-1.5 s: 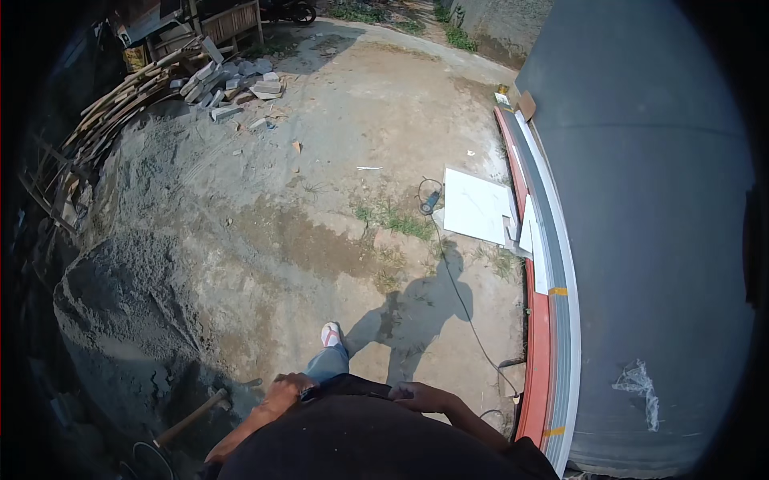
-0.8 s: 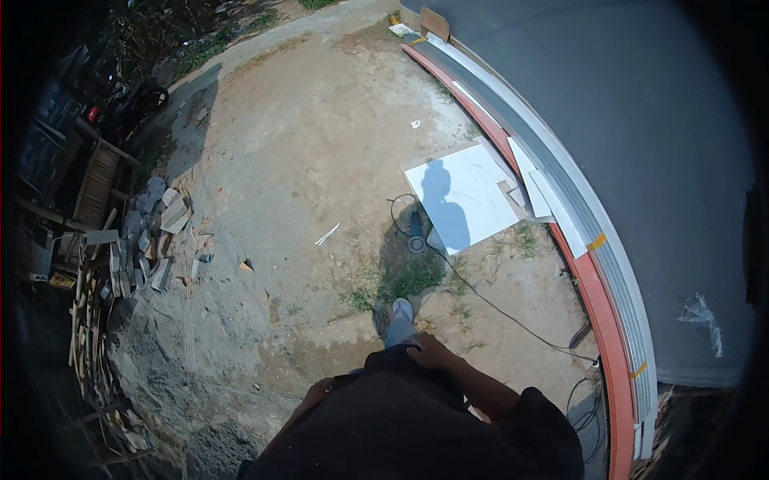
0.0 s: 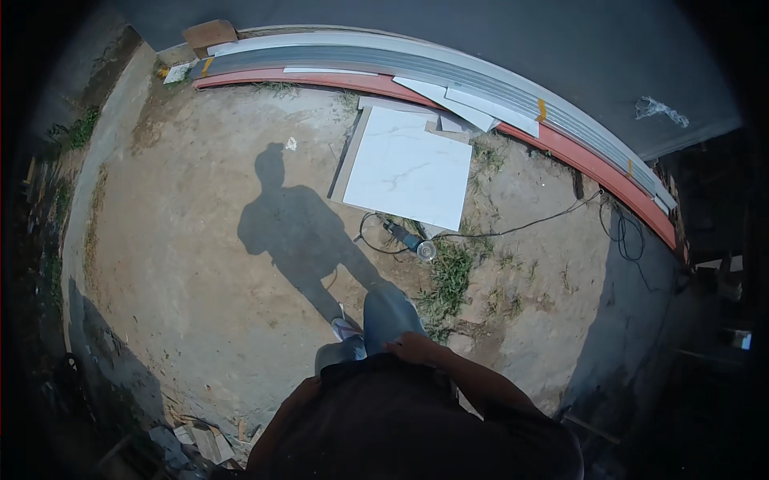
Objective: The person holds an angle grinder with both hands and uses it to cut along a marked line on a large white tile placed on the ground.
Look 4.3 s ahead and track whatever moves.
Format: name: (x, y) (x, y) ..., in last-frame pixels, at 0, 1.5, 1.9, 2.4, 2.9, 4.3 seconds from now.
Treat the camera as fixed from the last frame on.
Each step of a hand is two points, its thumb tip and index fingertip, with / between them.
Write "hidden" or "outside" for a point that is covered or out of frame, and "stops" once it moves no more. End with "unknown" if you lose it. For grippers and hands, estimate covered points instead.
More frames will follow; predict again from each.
large white marbled tile: (408, 168) (402, 180) (400, 182) (409, 178) (408, 182) (403, 181)
left hand: (325, 383)/(322, 385) (344, 193)/(344, 195) (343, 195)/(342, 197) (341, 158)/(337, 158) (345, 155)/(338, 161) (349, 210)/(356, 194)
right hand: (383, 345)/(396, 351) (371, 216)/(372, 214) (357, 217)/(359, 215) (371, 206)/(369, 204) (376, 208)/(378, 209) (415, 242)/(413, 245)

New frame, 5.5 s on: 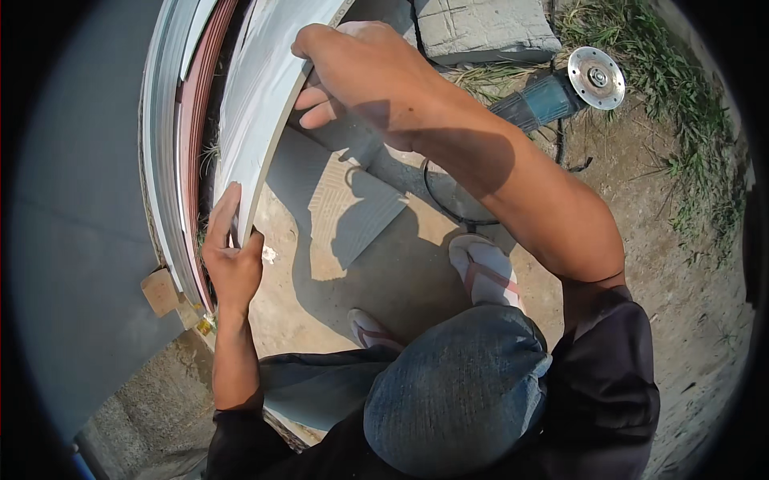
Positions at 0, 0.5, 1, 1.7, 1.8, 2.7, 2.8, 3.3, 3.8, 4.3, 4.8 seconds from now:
teal angle grinder: (548, 100) (548, 100) (534, 109) (566, 115) (568, 126) (177, 194) (167, 169) (143, 207) (219, 111) (430, 117) (348, 117)
large white marbled tile: (264, 84) (349, 61) (368, 69) (352, 39) stops
left hand: (254, 235)/(240, 186) (367, 211)/(347, 180) (378, 207)/(355, 182) (468, 254)/(469, 230) (451, 238)/(453, 219) (178, 243)/(201, 232) (171, 224)/(192, 186) (148, 234)/(151, 199) (221, 150)/(259, 113) (417, 196)/(455, 177) (348, 198)/(392, 174)
right hand: (313, 44)/(317, 82) (415, 89)/(417, 102) (518, 112)/(528, 112) (565, 83)/(555, 94) (566, 92)/(553, 98) (136, 220)/(152, 180) (136, 194)/(143, 165) (276, 201)/(351, 211) (681, 256)/(693, 276) (558, 409)/(566, 415) (353, 62)/(342, 90)

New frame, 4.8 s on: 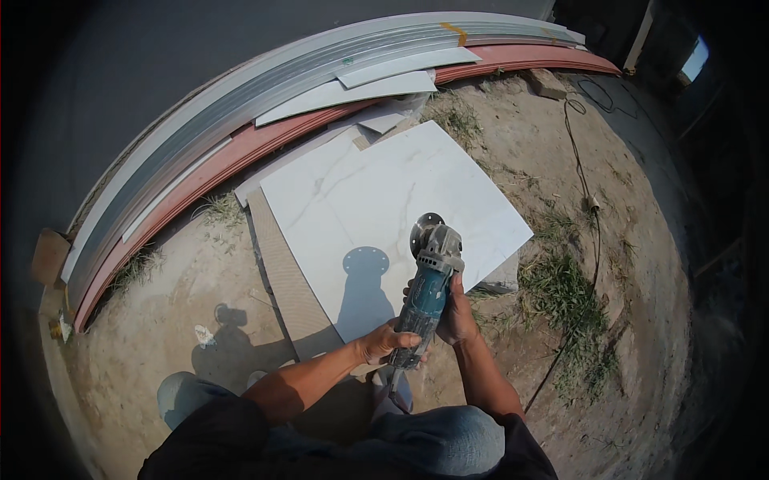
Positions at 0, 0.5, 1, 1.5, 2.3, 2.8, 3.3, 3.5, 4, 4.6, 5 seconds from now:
teal angle grinder: (427, 294) (421, 300) (429, 303) (417, 258) (330, 199) (305, 188) (296, 177) stops
left hand: (417, 340)/(429, 335) (416, 350)/(424, 345) (426, 355)/(429, 342) (423, 320)/(404, 298) (340, 240)/(353, 230) (311, 269)/(282, 242) (315, 292)/(287, 249) (319, 293)/(289, 249) unknown
right hand: (462, 274)/(422, 274) (455, 291)/(420, 280) (469, 290)/(431, 284) (403, 261)/(409, 259) (312, 213)/(325, 207) (296, 208)/(319, 194) (286, 194)/(308, 184) stops

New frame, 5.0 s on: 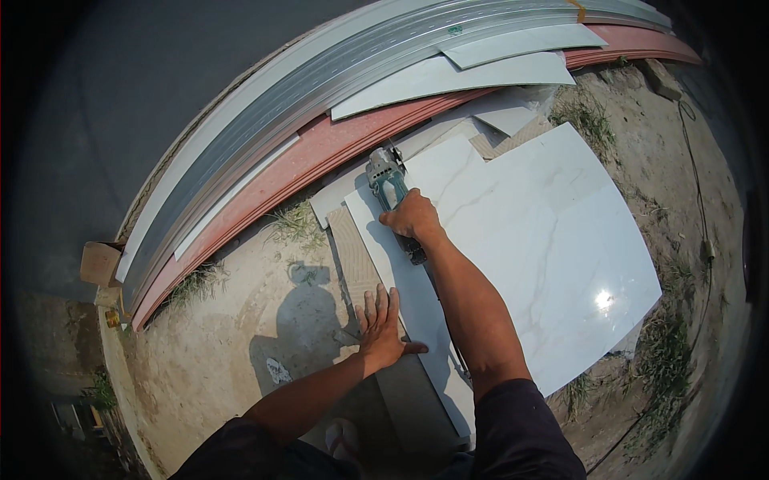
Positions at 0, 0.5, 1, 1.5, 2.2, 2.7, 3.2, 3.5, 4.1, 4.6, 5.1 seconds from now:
teal angle grinder: (394, 198) (395, 197) (397, 199) (402, 205) (407, 214) (409, 218) (414, 225) (416, 229) (421, 239) (426, 249) (429, 259)
right hand: (382, 218)/(413, 205) (384, 219)/(416, 204) (387, 221)/(417, 208) (391, 226)/(420, 216) (396, 236)/(427, 223) (401, 240)/(429, 231) (403, 250)/(433, 235) (406, 255)/(437, 239) (410, 266)/(442, 248) (416, 274)/(448, 258) (421, 285)/(452, 268)

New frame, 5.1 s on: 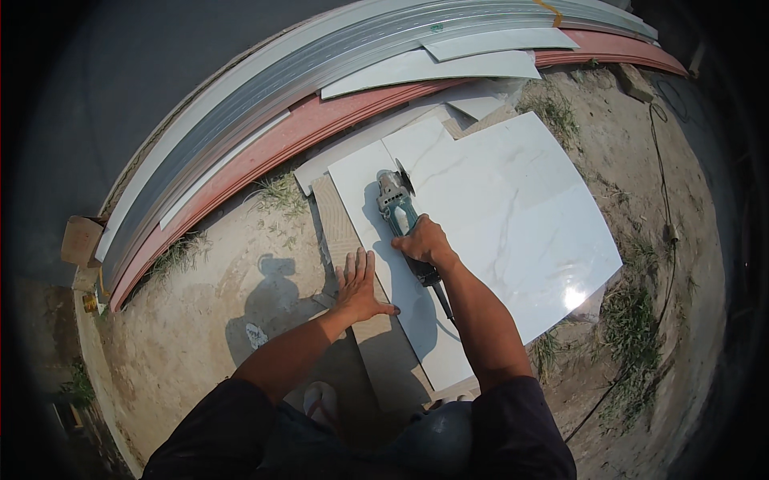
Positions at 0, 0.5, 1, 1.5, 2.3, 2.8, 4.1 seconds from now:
teal angle grinder: (402, 221) (407, 229) (409, 234) (414, 244) (420, 257) (424, 259) (431, 279)
right hand: (395, 243)/(423, 231) (400, 253)/(428, 240) (400, 260)/(430, 245) (405, 271)/(435, 257) (413, 284)/(441, 270) (417, 288)/(446, 271) (421, 308)/(449, 292)

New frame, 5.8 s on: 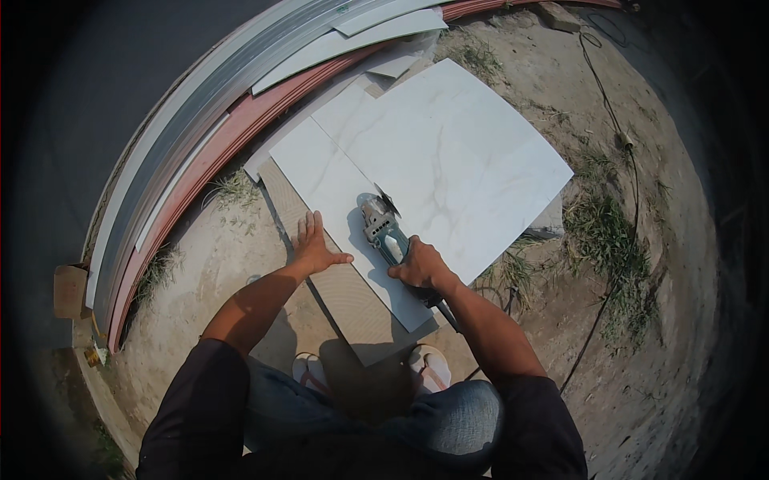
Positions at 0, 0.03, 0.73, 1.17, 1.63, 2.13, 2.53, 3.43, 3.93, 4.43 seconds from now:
teal angle grinder: (392, 242) (392, 242) (402, 253) (407, 259) (412, 265) (417, 271) (419, 275) (432, 292) (438, 299) (440, 306)
right hand: (391, 273)/(416, 252) (391, 273)/(416, 253) (401, 283)/(425, 260) (408, 288)/(431, 265) (413, 296)/(434, 272) (417, 302)/(440, 278) (421, 307)/(442, 282) (431, 321)/(452, 295) (437, 329)/(457, 301) (442, 336)/(460, 308)

